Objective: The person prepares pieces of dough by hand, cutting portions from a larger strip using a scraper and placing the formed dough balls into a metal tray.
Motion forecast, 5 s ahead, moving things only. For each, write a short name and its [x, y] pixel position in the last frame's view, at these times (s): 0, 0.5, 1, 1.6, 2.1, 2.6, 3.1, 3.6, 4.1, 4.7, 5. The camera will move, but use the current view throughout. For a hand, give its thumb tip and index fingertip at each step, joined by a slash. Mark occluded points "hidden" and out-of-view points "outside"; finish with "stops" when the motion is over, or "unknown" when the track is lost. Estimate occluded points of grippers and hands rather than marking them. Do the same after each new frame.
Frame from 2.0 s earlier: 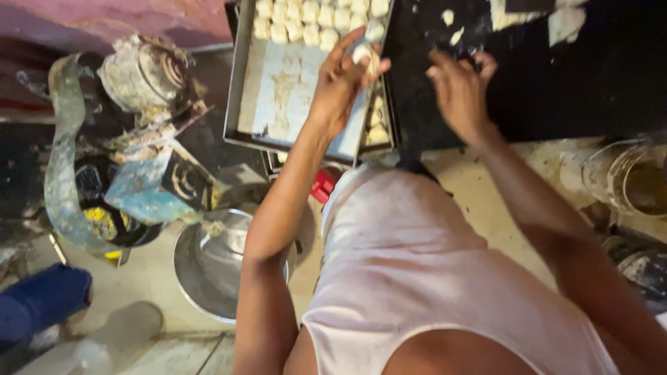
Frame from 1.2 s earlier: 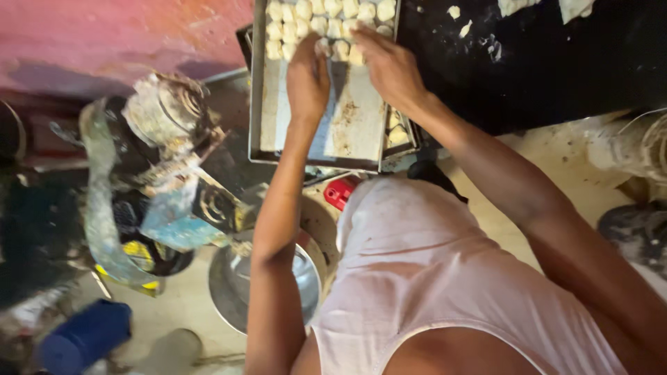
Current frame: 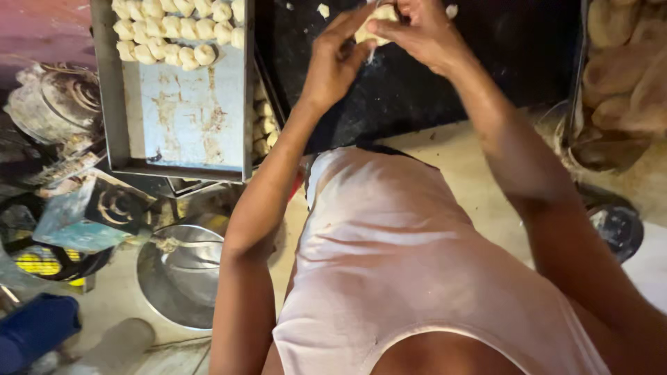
dark metal dough scraper: [405, 3] [416, 5] [402, 23] [370, 66] stops
small dough piece: [377, 26] [366, 70] [367, 69] [311, 90] [279, 109] [291, 105] [288, 111] [291, 82] [264, 83] stops
small dough piece: hidden hidden hidden [336, 109] [336, 109] [336, 109] [336, 109] [336, 109] [361, 81] [308, 73] [303, 73]
left hand: [368, 49]/[369, 11] [356, 86]/[352, 74] [356, 79]/[347, 69] [315, 96]/[310, 77] [286, 122]/[279, 109] [284, 105]/[279, 100] [288, 114]/[292, 96] [256, 94]/[261, 82] [350, 94]/[342, 56] [304, 73]/[299, 58] [305, 77]/[296, 61]
right hand: [371, 25]/[369, 14] [406, 15]/[407, 10] [385, 23]/[392, 2] [327, 94]/[319, 75] [287, 119]/[281, 107] [283, 105]/[276, 94] [290, 120]/[277, 84] [298, 84]/[284, 78] [371, 80]/[373, 69] [369, 50]/[362, 38] [369, 18]/[357, 20]

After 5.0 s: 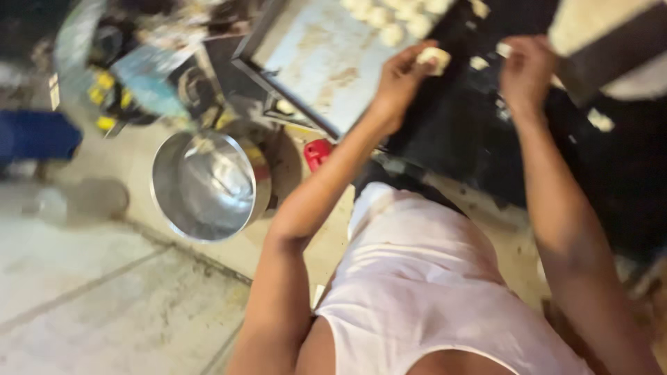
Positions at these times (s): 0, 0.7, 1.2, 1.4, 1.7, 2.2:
small dough piece: [434, 59] [432, 66] [412, 91] [404, 89] [402, 114] [398, 109]
left hand: [433, 64]/[436, 46] [432, 70]/[434, 55] [405, 106]/[420, 91] [401, 91]/[405, 78] [393, 112]/[398, 99] [386, 109]/[407, 94]
right hand: [516, 57]/[506, 52] [433, 66]/[439, 43] [422, 98]/[434, 75] [409, 122]/[417, 111] [409, 128]/[424, 101] [398, 116]/[402, 92]

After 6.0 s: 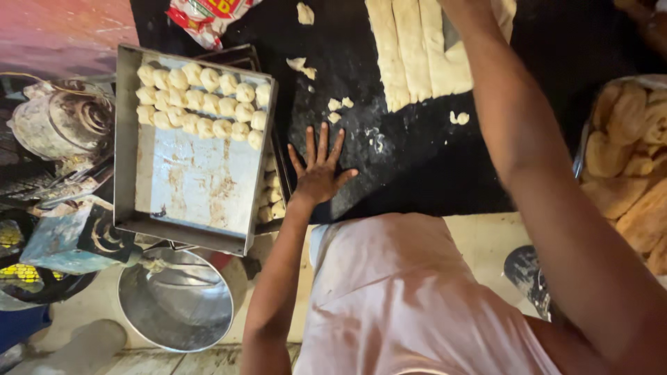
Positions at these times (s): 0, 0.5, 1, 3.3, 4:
dark metal dough scraper: [451, 31] [451, 76] hidden hidden hidden
long dough strip: [387, 54] [387, 54] [387, 54] [324, 137] [354, 135]
left hand: [358, 172]/[341, 131] [353, 173]/[337, 133] [354, 185]/[339, 144] [309, 139]/[305, 122] [317, 137]/[314, 124]
right hand: [439, 4]/[444, 6] [446, 33]/[460, 9] unknown

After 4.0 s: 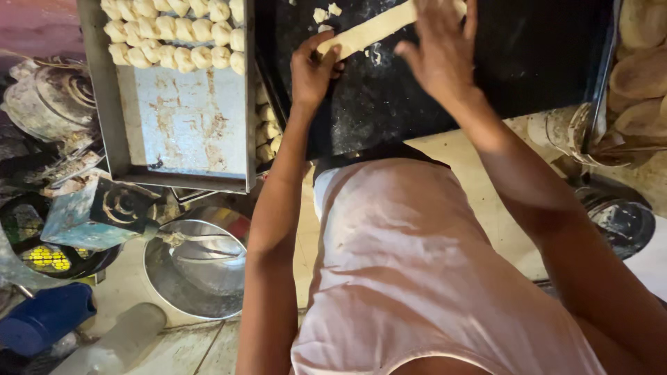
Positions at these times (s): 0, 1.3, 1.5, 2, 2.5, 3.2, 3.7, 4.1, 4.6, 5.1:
dark metal dough scraper: hidden hidden [341, 80] [397, 73] [421, 33] [344, 42] stops
long dough strip: [384, 25] [364, 61] [405, 46] [338, 89] stops
small dough piece: hidden hidden hidden [316, 72] [278, 83] [271, 113] [190, 146] [207, 122] [223, 131] [229, 129]
left hand: [336, 51]/[331, 37] [331, 73]/[322, 62] [330, 72]/[322, 62] [321, 74]/[314, 71] [292, 76]/[284, 76] [288, 94]/[268, 63] [220, 133]/[209, 116] [226, 120]/[216, 103] [232, 129]/[232, 104] [236, 122]/[237, 102]

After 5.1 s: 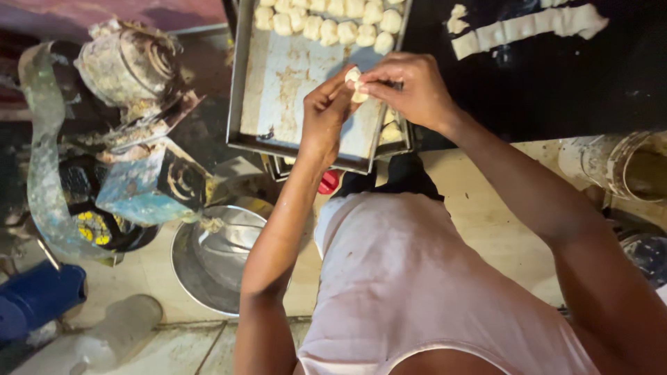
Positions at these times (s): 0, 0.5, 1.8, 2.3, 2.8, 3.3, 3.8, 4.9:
small dough piece: [356, 84] [336, 87] [286, 48] stops
small dough piece: [465, 46] [465, 46] [449, 50] [376, 61] [374, 53] [372, 57] [358, 61] hidden
left hand: [349, 86]/[350, 68] [335, 91]/[340, 68] [380, 82]/[367, 39] [384, 65]/[383, 55] [379, 70]/[365, 40] [367, 77]/[361, 70] [356, 73]/[341, 57] [327, 90]/[306, 58]
right hand: [376, 77]/[376, 67] [347, 94]/[334, 82] [458, 54]/[453, 42] [422, 67]/[417, 62] [399, 82]/[386, 66] [387, 82]/[384, 71] [367, 76]/[363, 64] [414, 68]/[411, 67]

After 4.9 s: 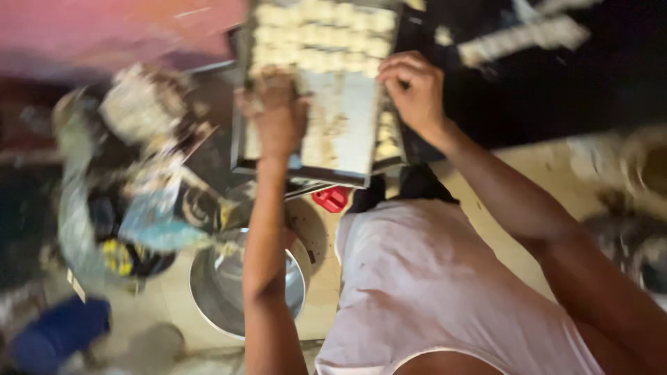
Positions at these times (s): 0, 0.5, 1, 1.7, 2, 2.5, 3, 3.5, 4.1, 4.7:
small dough piece: hidden [414, 44] [375, 54] [384, 65] [372, 80] [343, 89] hidden hidden [344, 78] [344, 78]
small dough piece: [440, 78] [440, 78] [440, 78] [440, 78] [440, 78] [440, 78] [440, 78] [440, 78] [468, 39] [480, 72]
left hand: [309, 101]/[285, 74] [405, 53]/[414, 24] [369, 66]/[352, 52] [389, 72]/[371, 42] [361, 84]/[364, 64] [339, 89]/[323, 65] [305, 111]/[306, 78] [343, 105]/[316, 73] [430, 48]/[425, 27] [415, 75]/[417, 49]
right hand: [387, 72]/[384, 71] [428, 32]/[428, 12] outside [400, 66]/[390, 43] [378, 78]/[372, 77] [365, 105]/[351, 93] [350, 119]/[349, 121] [431, 68]/[422, 54] [474, 7]/[477, 2] [432, 84]/[433, 67]

